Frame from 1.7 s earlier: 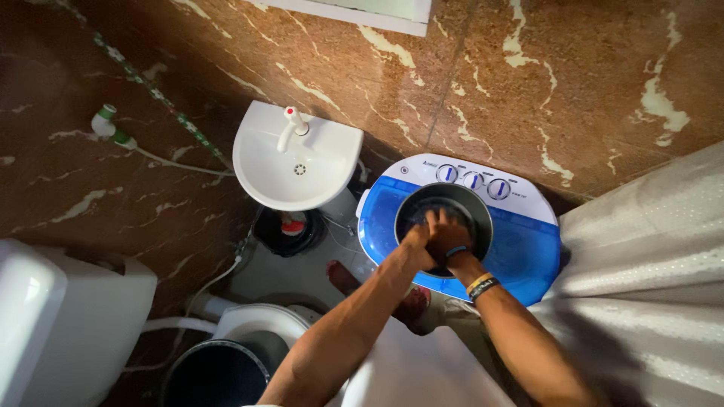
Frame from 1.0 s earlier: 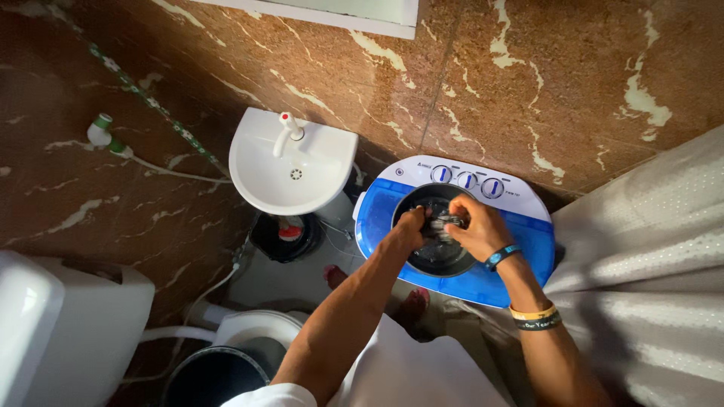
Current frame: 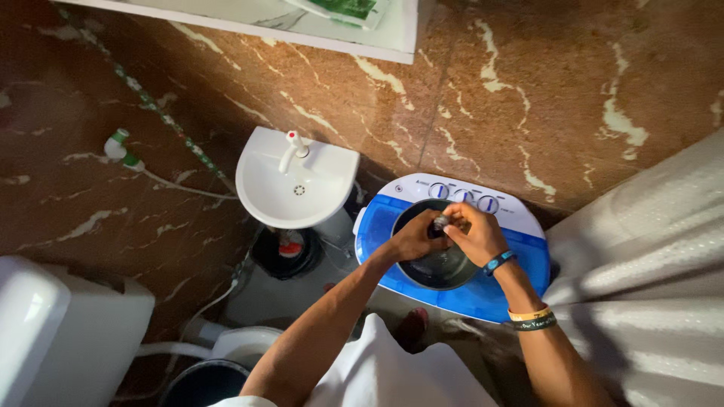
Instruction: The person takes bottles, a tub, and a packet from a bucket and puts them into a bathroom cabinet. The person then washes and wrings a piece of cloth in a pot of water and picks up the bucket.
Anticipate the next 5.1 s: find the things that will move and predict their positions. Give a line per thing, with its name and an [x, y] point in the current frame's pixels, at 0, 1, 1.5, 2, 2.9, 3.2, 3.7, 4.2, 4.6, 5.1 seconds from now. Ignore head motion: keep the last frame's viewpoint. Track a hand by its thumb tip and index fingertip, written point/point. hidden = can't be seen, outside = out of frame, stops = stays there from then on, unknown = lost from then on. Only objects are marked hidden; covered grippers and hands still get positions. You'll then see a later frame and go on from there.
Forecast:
black and white plaid cloth: [439, 225] [448, 230] [445, 217] [453, 230] [441, 227] [448, 239] [444, 224] [444, 228] stops
left hand: [450, 245]/[448, 225] [452, 244]/[451, 239] [450, 219]/[449, 220] [456, 243]/[451, 235] [447, 207]/[453, 212] [455, 254]/[455, 248] [442, 242]/[436, 223] [448, 236]/[445, 217] [451, 259]/[452, 259] [438, 244]/[440, 225]
right hand: [447, 229]/[447, 215] [456, 234]/[452, 224] [469, 238]/[467, 208] [462, 228]/[465, 225] [452, 244]/[451, 220] [449, 245]/[445, 223] [448, 231]/[450, 231] [452, 249]/[451, 241] [445, 246]/[448, 227] [434, 250]/[444, 238]

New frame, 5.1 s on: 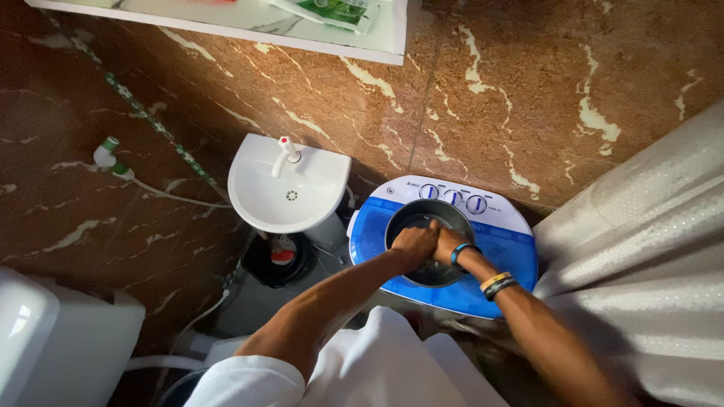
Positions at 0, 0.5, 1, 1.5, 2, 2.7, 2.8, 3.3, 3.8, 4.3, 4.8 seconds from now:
left hand: [429, 247]/[430, 228] [434, 245]/[446, 231] [447, 278]/[433, 268] [438, 263]/[435, 259] [429, 251]/[428, 226] [440, 246]/[433, 254] [451, 261]/[433, 259] [441, 267]/[444, 268] [424, 235]/[426, 218] [428, 241]/[438, 216] [436, 234]/[439, 224]
right hand: [425, 254]/[434, 242] [426, 254]/[442, 256] [439, 262]/[439, 247] [441, 240]/[436, 228] [436, 245]/[443, 242] [456, 248]/[441, 229] [440, 250]/[439, 236] [440, 245]/[440, 232] [432, 235]/[441, 232] [424, 244]/[428, 236] [420, 251]/[430, 244]

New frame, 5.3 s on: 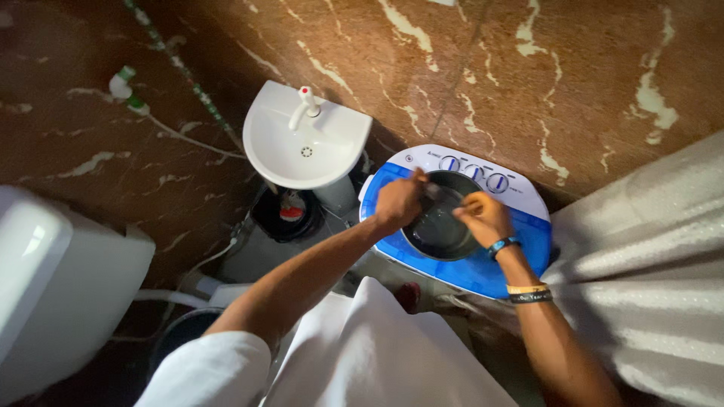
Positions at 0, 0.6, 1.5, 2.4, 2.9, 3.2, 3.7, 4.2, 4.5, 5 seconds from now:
dark metal pot: [445, 215] [420, 205] [300, 137] [312, 135] [408, 178] [429, 186] [427, 198] stops
black and white plaid cloth: [433, 194] [368, 204] [276, 174] [291, 168] [364, 169] [409, 173] [421, 178] [409, 186] [406, 187] [396, 177]
left hand: [413, 199]/[418, 180] [377, 210]/[377, 213] [291, 179]/[295, 171] [305, 174]/[304, 178] [373, 186]/[364, 182] [414, 178]/[403, 175] [402, 172]/[414, 184] [353, 167]/[351, 169] [399, 179]/[410, 167] [297, 180]/[310, 180]
right hand: [455, 212]/[463, 203] [460, 198]/[467, 199] [315, 101]/[321, 102] [307, 92]/[314, 86] [451, 178]/[457, 160] [463, 183]/[477, 163] [447, 163]/[441, 163] [440, 149]/[431, 156] [396, 130]/[388, 143] [430, 69]/[422, 92]

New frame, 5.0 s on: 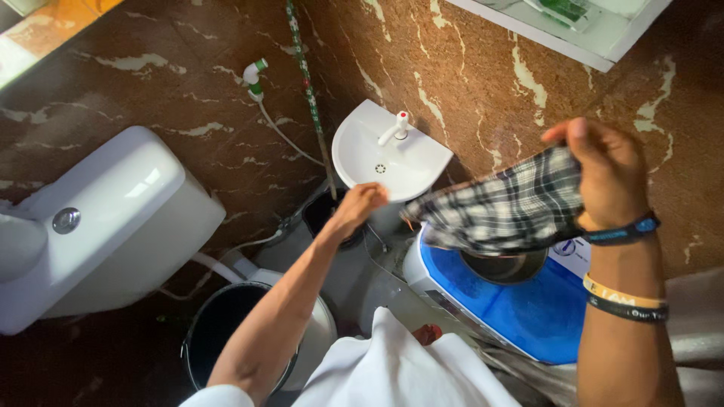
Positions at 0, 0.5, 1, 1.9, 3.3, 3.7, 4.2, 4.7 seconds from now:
black and white plaid cloth: [503, 209] [444, 228] [451, 169] [464, 172] [509, 201] [496, 239] [468, 271] [462, 246]
left hand: [379, 191]/[390, 194] [452, 171]/[439, 194] [420, 136]/[415, 159] [397, 121]/[393, 118] [525, 179]/[534, 174] [480, 236]/[491, 237] [429, 281]/[454, 273] [310, 272]/[316, 266]
right hand: [574, 124]/[552, 141] [494, 134]/[496, 143] [510, 146]/[498, 132] [552, 142]/[561, 130] [564, 190]/[576, 162] [522, 258]/[523, 253] [463, 299]/[465, 294] [317, 276]/[319, 274]

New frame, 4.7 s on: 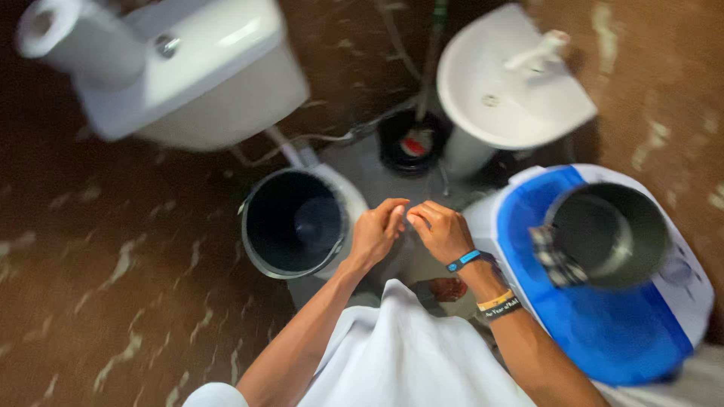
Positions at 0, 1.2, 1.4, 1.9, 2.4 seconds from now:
black bucket: [294, 223] [321, 200] [360, 202] [477, 319] outside
left hand: [404, 209]/[409, 204] [282, 225]/[280, 218] [313, 216]/[314, 209] [422, 290]/[426, 282] [454, 406]/[459, 396]
right hand: [411, 216]/[412, 214] [360, 219]/[379, 194] [398, 235]/[426, 213] [495, 383]/[531, 382] outside

